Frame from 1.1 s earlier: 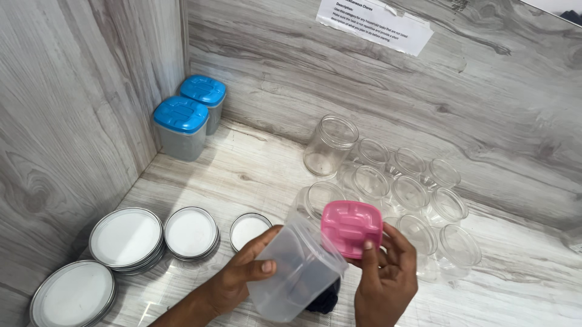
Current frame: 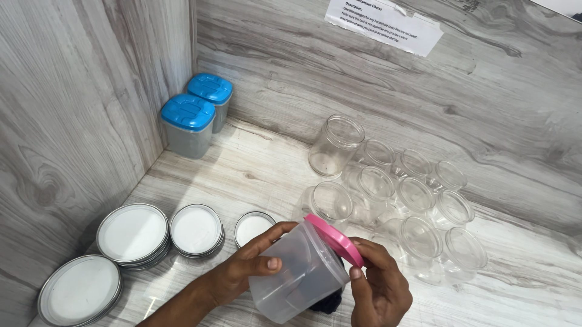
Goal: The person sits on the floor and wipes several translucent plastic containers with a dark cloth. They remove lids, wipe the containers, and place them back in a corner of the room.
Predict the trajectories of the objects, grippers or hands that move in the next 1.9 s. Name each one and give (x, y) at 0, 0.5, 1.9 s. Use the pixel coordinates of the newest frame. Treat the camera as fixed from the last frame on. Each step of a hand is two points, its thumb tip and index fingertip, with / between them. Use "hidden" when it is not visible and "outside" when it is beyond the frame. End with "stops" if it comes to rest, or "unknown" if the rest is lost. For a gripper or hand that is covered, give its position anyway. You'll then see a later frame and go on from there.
pink plastic lid: (335, 240) (326, 242) (321, 236)
right hand: (355, 266)/(360, 244) (347, 274)/(345, 251) (329, 259)/(338, 247)

